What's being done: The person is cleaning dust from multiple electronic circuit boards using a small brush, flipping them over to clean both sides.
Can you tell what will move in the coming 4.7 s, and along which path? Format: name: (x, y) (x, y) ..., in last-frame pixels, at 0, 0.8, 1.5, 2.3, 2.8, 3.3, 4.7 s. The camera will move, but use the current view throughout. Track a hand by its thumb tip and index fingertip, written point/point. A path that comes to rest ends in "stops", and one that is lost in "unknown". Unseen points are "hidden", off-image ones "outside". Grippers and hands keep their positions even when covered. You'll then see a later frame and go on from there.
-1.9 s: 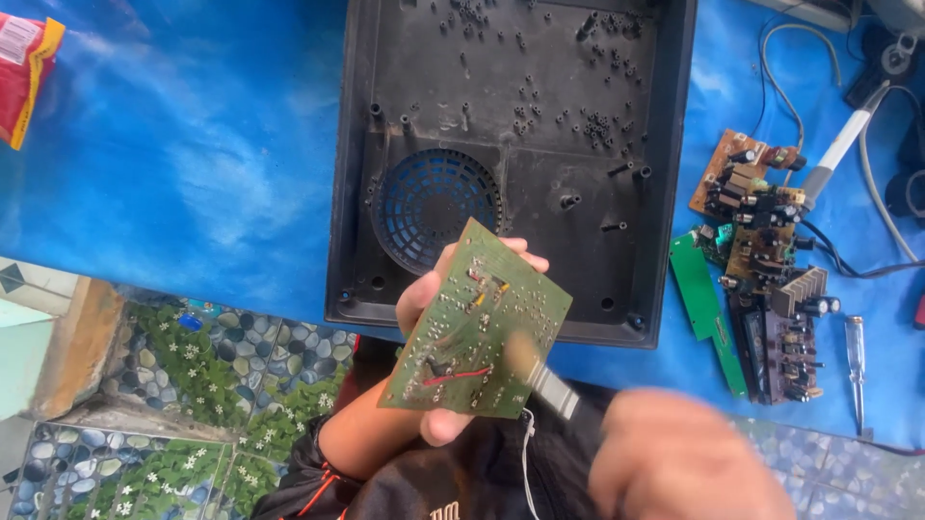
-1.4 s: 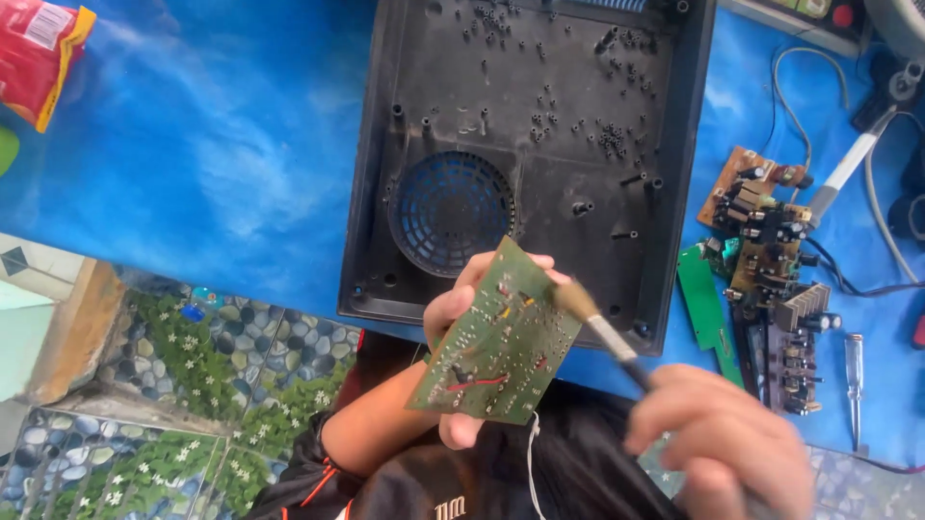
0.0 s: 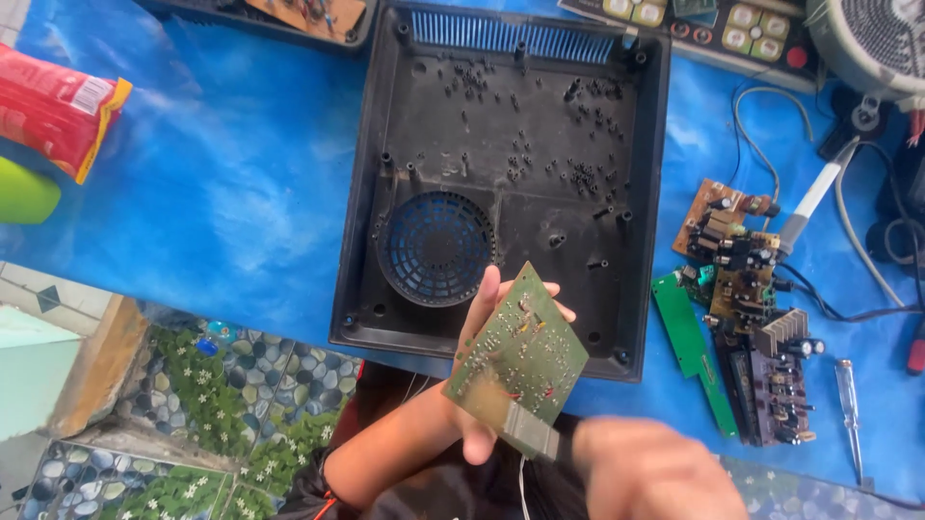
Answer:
small paintbrush: (541, 438) (645, 391) (659, 389) (653, 385) (648, 384) (648, 388) (683, 389)
square brown circuit board with green underside: (517, 354) (448, 76) (445, 78) (439, 86) (437, 82) (444, 86) (445, 107)
left hand: (476, 476)/(497, 275) outside (460, 113)/(440, 65) (438, 118)/(439, 71) (436, 112)/(437, 68) (415, 100)/(434, 42) (382, 175)/(378, 142)
right hand: (638, 513)/outside (734, 378)/(720, 416) (750, 373)/(727, 408) (741, 363)/(722, 403) (734, 360)/(716, 399) (737, 368)/(713, 404) (766, 401)/(732, 394)

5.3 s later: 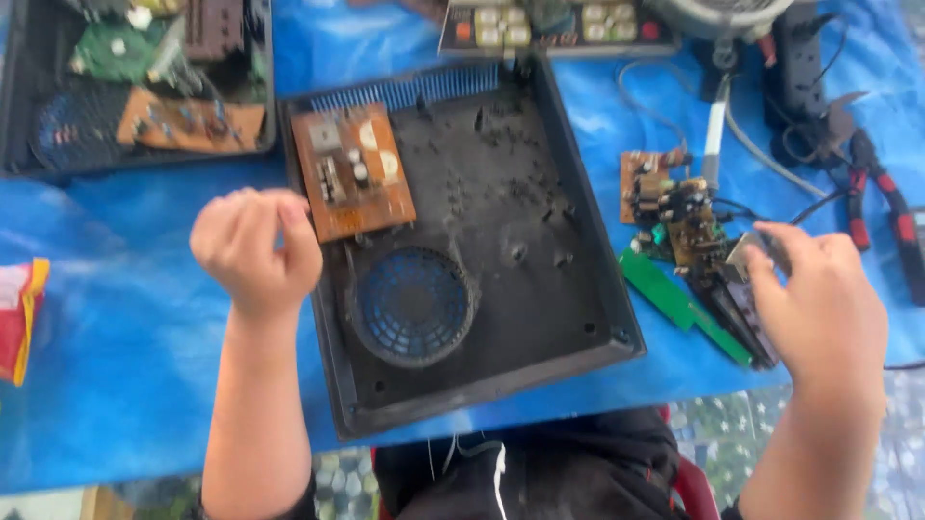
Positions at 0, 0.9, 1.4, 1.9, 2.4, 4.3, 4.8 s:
small paintbrush: (760, 247) (759, 263) (771, 247) (783, 232) (796, 215) (642, 251) (581, 187)
narrow circuit board with RCA jacks: (697, 238) (697, 238) (683, 224) (673, 222) (699, 227) (440, 168) (479, 170)
left hand: (293, 203)/(302, 223) (309, 208)/(313, 238) (306, 202)/(312, 229) (324, 204)/(320, 224) (321, 211)/(320, 231) (500, 242)/(481, 108) (482, 234)/(464, 131)
right hand: (764, 267)/(773, 241) (751, 261)/(758, 243) (671, 235)/(686, 202) (669, 233)/(682, 202) (748, 196)/(743, 190) (681, 354)/(687, 299) (603, 221)/(602, 213)

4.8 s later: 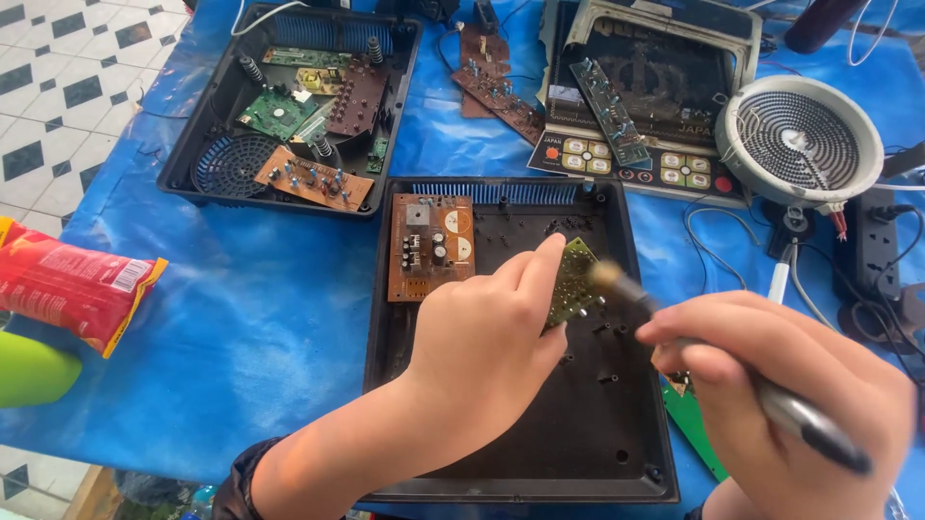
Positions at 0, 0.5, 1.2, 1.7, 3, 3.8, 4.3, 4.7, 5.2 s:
small paintbrush: (653, 309) (690, 318) (747, 315) (717, 333) (752, 346) (705, 355) (656, 315) (667, 287) (649, 276)
narrow circuit board with RCA jacks: (572, 283) (561, 272) (582, 269) (583, 286) (521, 237) (531, 233) (523, 242) (551, 244) (557, 247)
left hand: (548, 328)/(551, 236) (547, 321)/(569, 259) (587, 295)/(567, 168) (571, 290)/(599, 208) (495, 226)/(553, 201) (503, 219)/(566, 206) (484, 214)/(567, 202) (522, 221)/(599, 216) (525, 219)/(604, 216)
right hand: (672, 345)/(671, 337) (708, 389)/(689, 347) outside/(811, 422) (891, 382)/(825, 380) (855, 422)/(815, 420) (864, 420)/(840, 416) (864, 424)/(751, 369) (880, 322)/(761, 330) (857, 323)/(731, 325)

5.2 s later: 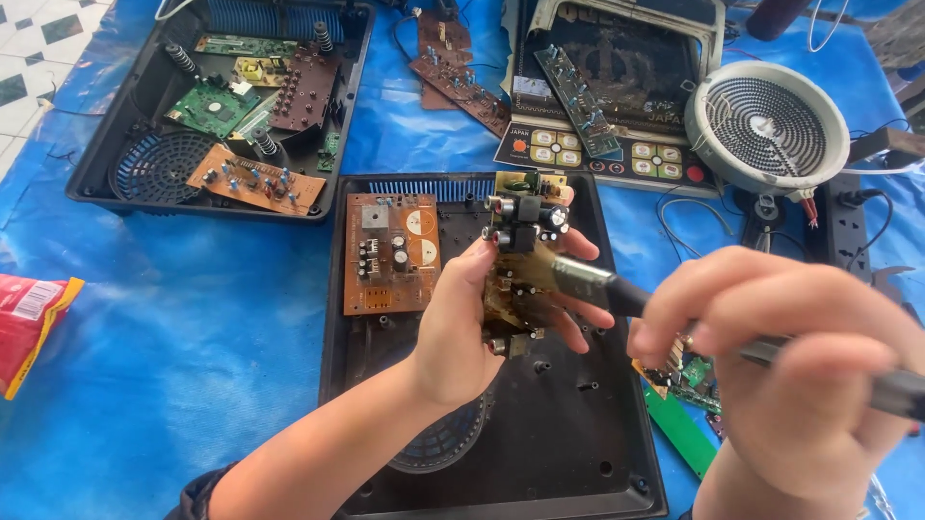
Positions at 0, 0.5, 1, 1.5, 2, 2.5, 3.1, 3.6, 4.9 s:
small paintbrush: (619, 293) (653, 279) (650, 248) (743, 269) (661, 262) (682, 317) (568, 338) (573, 314) (564, 308)
narrow circuit board with RCA jacks: (523, 263) (522, 263) (531, 274) (548, 284) (537, 270) (521, 250) (496, 242) (528, 264) (516, 289)
left hand: (486, 234)/(571, 229) (489, 237)/(571, 252) (499, 244)/(584, 237) (525, 255)/(606, 261) (506, 236)/(596, 257) (492, 227)/(565, 235) (464, 222)/(531, 225) (502, 241)/(579, 258) (461, 235)/(542, 216)
right hand: (850, 343)/(709, 344) outside/(782, 316) (826, 296)/(707, 322) outside/(909, 281) (875, 295)/(733, 311) outside/(811, 332) (694, 308)/(626, 355) (710, 341)/(600, 341) (591, 250)/(562, 305)

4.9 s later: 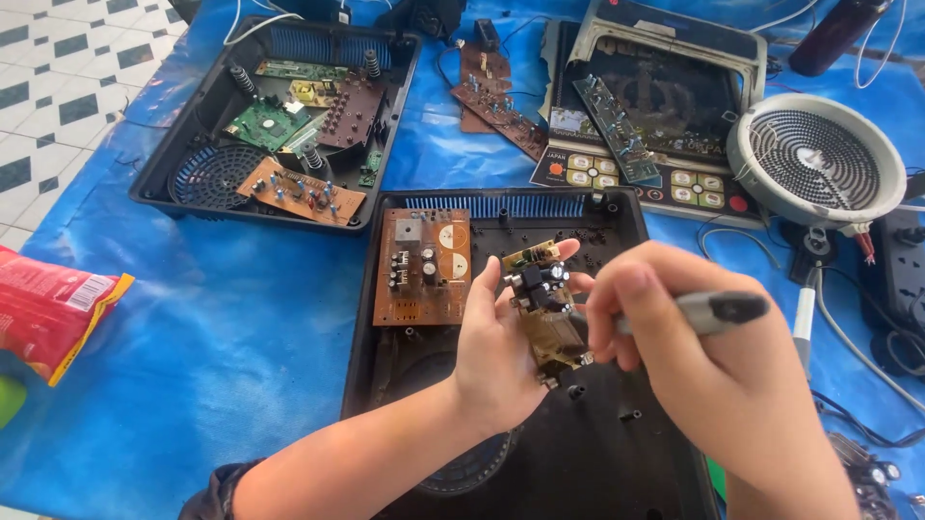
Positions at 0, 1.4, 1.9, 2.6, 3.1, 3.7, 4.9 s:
small paintbrush: (596, 326) (611, 355) (618, 335) (642, 369) (590, 384) (611, 333) (661, 361)
narrow circuit board with RCA jacks: (546, 312) (548, 312) (545, 315) (550, 318) (543, 311) (553, 320) (563, 336)
left hand: (494, 258)/(573, 241) (488, 255)/(560, 224) (489, 255)/(565, 235) (495, 260)/(574, 233) (488, 260)/(560, 234) (496, 256)/(575, 237) (512, 261)/(607, 252)
right hand: (623, 271)/(593, 325) (764, 369)/(686, 399) (718, 292)/(679, 344) (833, 370)/(728, 399) (591, 412)/(593, 427) (658, 374)/(639, 388) (910, 480)/(760, 410)

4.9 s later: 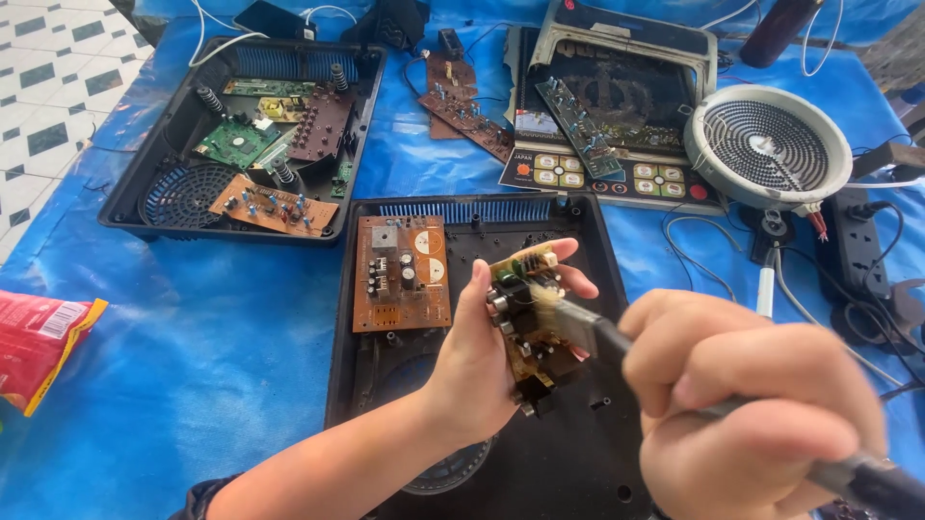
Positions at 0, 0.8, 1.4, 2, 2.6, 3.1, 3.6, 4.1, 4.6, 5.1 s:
small paintbrush: (607, 339) (652, 309) (613, 281) (685, 259) (688, 277) (706, 300) (678, 326) (647, 322) (606, 306) (615, 301)
narrow circuit board with RCA jacks: (532, 328) (533, 328) (538, 337) (545, 340) (541, 341) (541, 340) (544, 344) (543, 334) (540, 327) (536, 322)
left hand: (478, 258)/(570, 244) (488, 267)/(565, 246) (493, 266)/(573, 263) (511, 275)/(584, 261) (491, 267)/(578, 256) (490, 266)/(583, 259) (496, 264)/(595, 262) (491, 263)/(573, 249) (488, 258)/(563, 243) (476, 256)/(552, 237)
right hand: (813, 425)/(704, 380) outside/(797, 316) (780, 239)/(694, 301) outside/(815, 262) outside/(858, 267) (906, 303)/(868, 337) (843, 328)/(842, 341) (810, 286)/(768, 323) (745, 366)/(680, 336) (764, 307)/(703, 302)

